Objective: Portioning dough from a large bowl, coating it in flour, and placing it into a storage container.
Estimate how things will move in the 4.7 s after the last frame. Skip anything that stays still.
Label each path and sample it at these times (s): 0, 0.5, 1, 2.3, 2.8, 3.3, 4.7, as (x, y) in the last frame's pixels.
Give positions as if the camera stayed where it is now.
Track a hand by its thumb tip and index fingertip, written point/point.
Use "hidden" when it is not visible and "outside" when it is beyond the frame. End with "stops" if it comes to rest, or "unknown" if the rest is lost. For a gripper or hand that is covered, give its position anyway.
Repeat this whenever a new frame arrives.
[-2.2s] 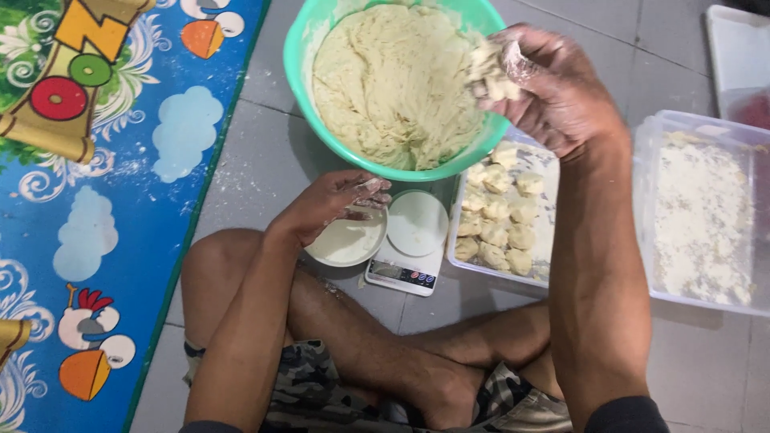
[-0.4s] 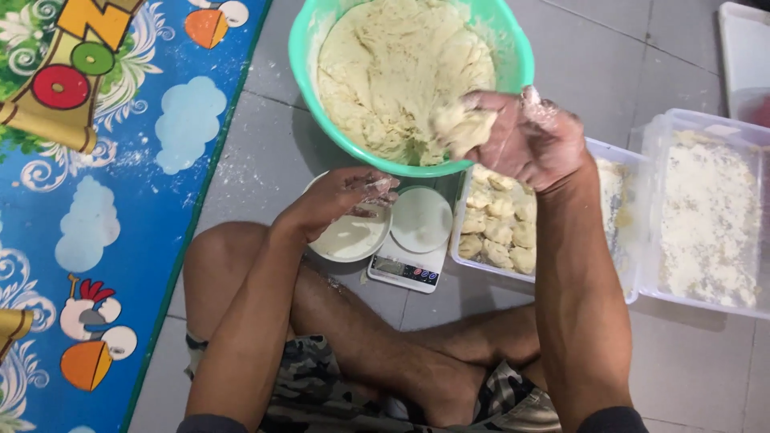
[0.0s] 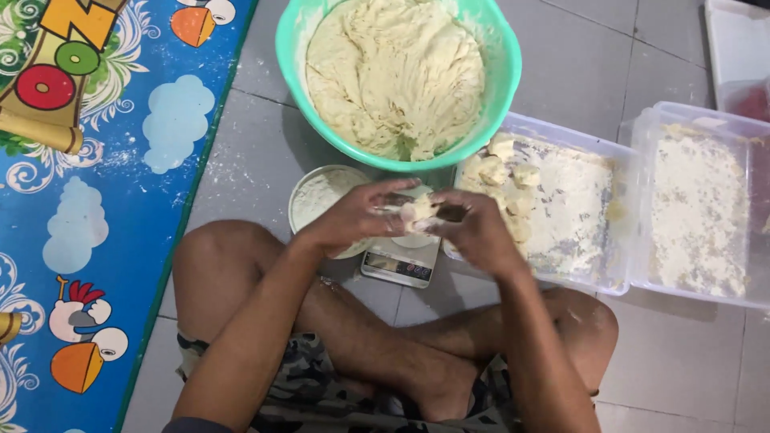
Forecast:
left hand: (414, 224)/(418, 179) (418, 216)/(422, 198) (417, 219)/(414, 199) (394, 236)/(421, 222) (396, 218)/(419, 212) (266, 142)/(277, 128) (277, 133)/(285, 123)
right hand: (422, 231)/(423, 198) (427, 229)/(429, 207) (462, 236)/(482, 175) (416, 220)/(424, 209) (462, 213)/(482, 205) (465, 212)/(471, 198) (352, 221)/(336, 211)

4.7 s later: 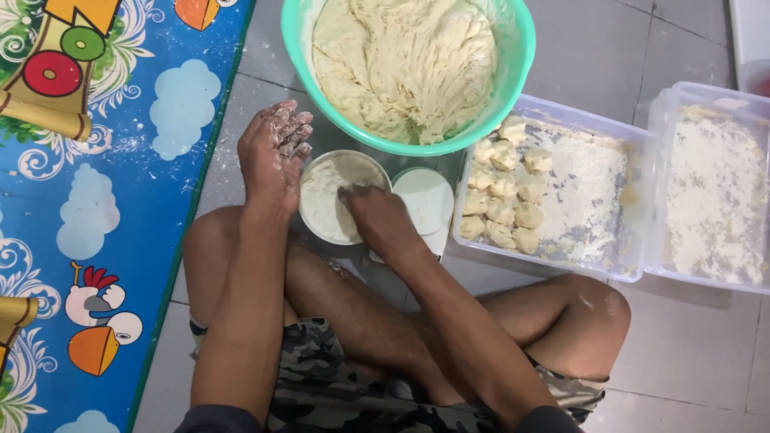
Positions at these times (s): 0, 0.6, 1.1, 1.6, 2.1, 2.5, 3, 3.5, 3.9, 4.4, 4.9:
small piece of pale dough: hidden (349, 197) (348, 203) (347, 209) (346, 215) (340, 217) hidden hidden hidden hidden hidden
left hand: (283, 115)/(291, 106) (289, 118)/(296, 106) (290, 118)/(299, 108) (295, 117)/(304, 108) (295, 119)/(305, 112) (297, 117)/(306, 111) (304, 122)/(313, 120) (310, 125)/(321, 124) stops
right hand: (359, 207)/(343, 196) (365, 192)/(348, 171) (344, 194)/(330, 188) (345, 188)/(338, 187) (362, 212)/(356, 203) (359, 231)/(332, 211) (347, 191)/(334, 180) (352, 238)/(339, 225) (342, 194)/(330, 178) (351, 190)/(333, 164) (349, 188)/(342, 179)

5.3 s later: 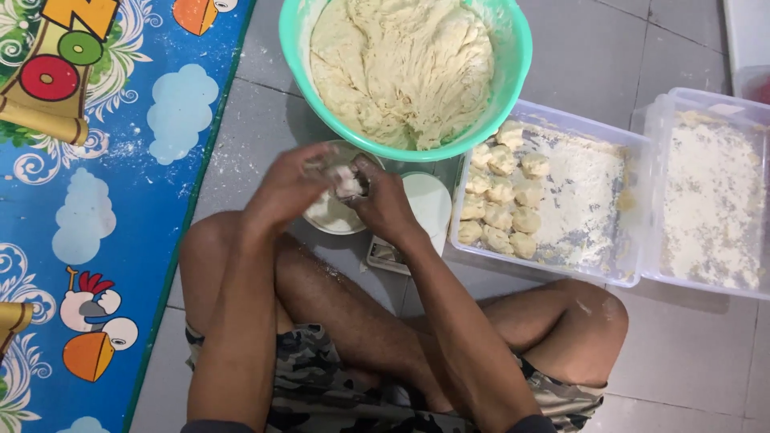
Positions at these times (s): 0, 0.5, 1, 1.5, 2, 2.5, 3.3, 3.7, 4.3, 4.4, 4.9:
small piece of pale dough: (348, 182) (341, 186) (343, 189) (343, 188) (351, 185) (336, 178) (333, 192) (352, 183) (335, 197) (336, 190) (346, 179)
left hand: (337, 187)/(338, 151) (331, 187)/(341, 170) (344, 200)/(351, 179) (337, 193)/(347, 176) (348, 196)/(352, 170) (328, 183)/(336, 173) (319, 176)/(321, 178) (344, 180)/(352, 179) (332, 194)/(345, 181) stops
right hand: (346, 197)/(348, 175) (356, 194)/(352, 173) (355, 200)/(355, 170) (361, 193)/(350, 174) (348, 194)/(367, 168) (351, 195)/(345, 184) (343, 199)/(330, 184) (354, 201)/(366, 179) (342, 210)/(344, 187) (350, 197)/(345, 189) (359, 186)/(360, 167)

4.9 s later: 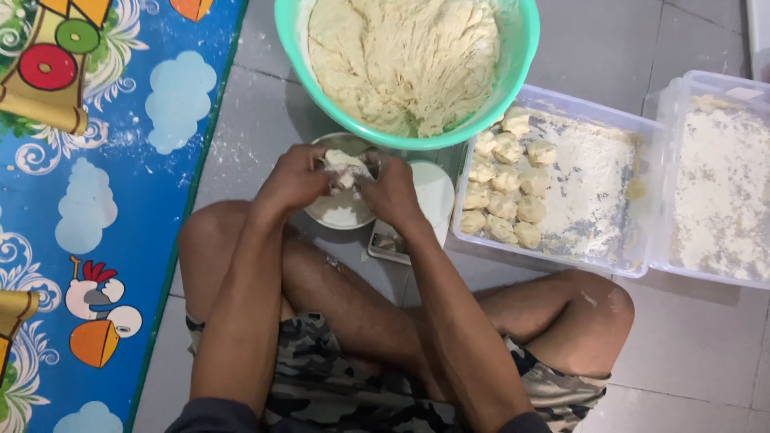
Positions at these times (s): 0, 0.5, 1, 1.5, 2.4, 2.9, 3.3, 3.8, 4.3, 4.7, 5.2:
left hand: (336, 182)/(342, 165) (328, 172)/(328, 145) (317, 149)/(315, 123) (315, 143)/(317, 126) (332, 163)/(331, 148) (354, 181)/(356, 158) (343, 175)/(341, 166) (341, 154)/(355, 162) (343, 170)/(342, 154) (347, 184)/(352, 163) (339, 163)/(347, 150)
right hand: (359, 174)/(360, 154) (361, 178)/(354, 154) (347, 181)/(342, 160) (342, 177)/(338, 182) (355, 178)/(351, 155) (355, 176)/(351, 163) (349, 182)/(352, 166) (348, 196)/(356, 166) (343, 179)/(356, 166) (364, 177)/(356, 163) (361, 182)/(363, 152)

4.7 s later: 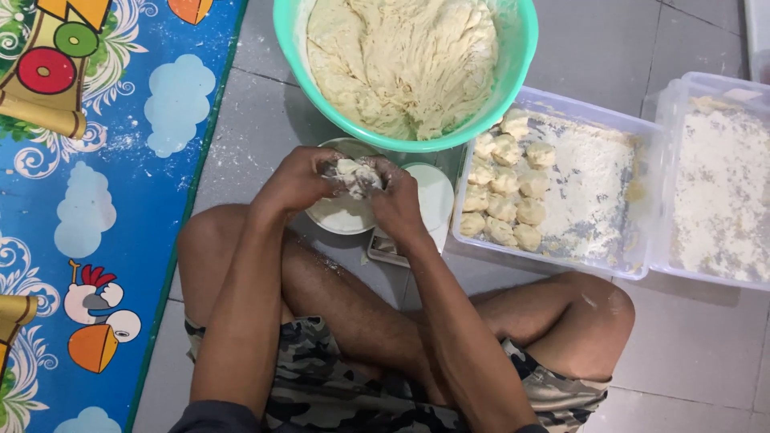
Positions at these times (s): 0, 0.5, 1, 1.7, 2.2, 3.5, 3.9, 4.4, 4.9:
left hand: (348, 187)/(353, 165) (340, 165)/(347, 153) (335, 183)/(340, 176) (321, 169)/(320, 156) (327, 186)/(333, 182) (353, 187)/(354, 170) (341, 174)/(342, 161) (349, 178)/(358, 170) (348, 181)/(353, 162)

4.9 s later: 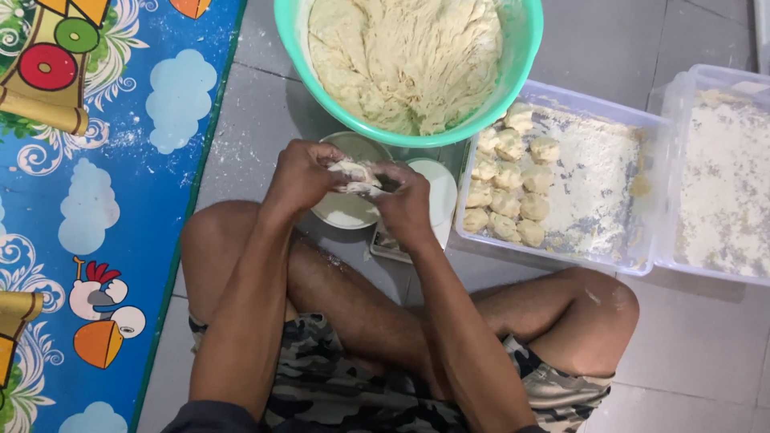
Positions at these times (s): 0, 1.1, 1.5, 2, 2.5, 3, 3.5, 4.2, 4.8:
small piece of pale dough: (353, 174) (348, 174) (366, 182) (360, 186) (355, 182) (342, 174) (496, 164) (596, 144) (546, 116)
left hand: (349, 178)/(353, 159) (359, 179)/(369, 172) (364, 183)/(368, 168) (343, 178)/(350, 143) (302, 128)/(314, 117) (290, 117)/(303, 110) (296, 117)/(308, 111) (307, 116)/(319, 111) (310, 116)/(321, 113)
right hand: (361, 186)/(369, 169) (343, 198)/(360, 178) (383, 193)/(369, 176) (356, 195)/(361, 170) (347, 178)/(347, 166) (352, 180)/(339, 158) (495, 166)/(487, 159) (610, 145)/(618, 131) (542, 128)/(548, 102)

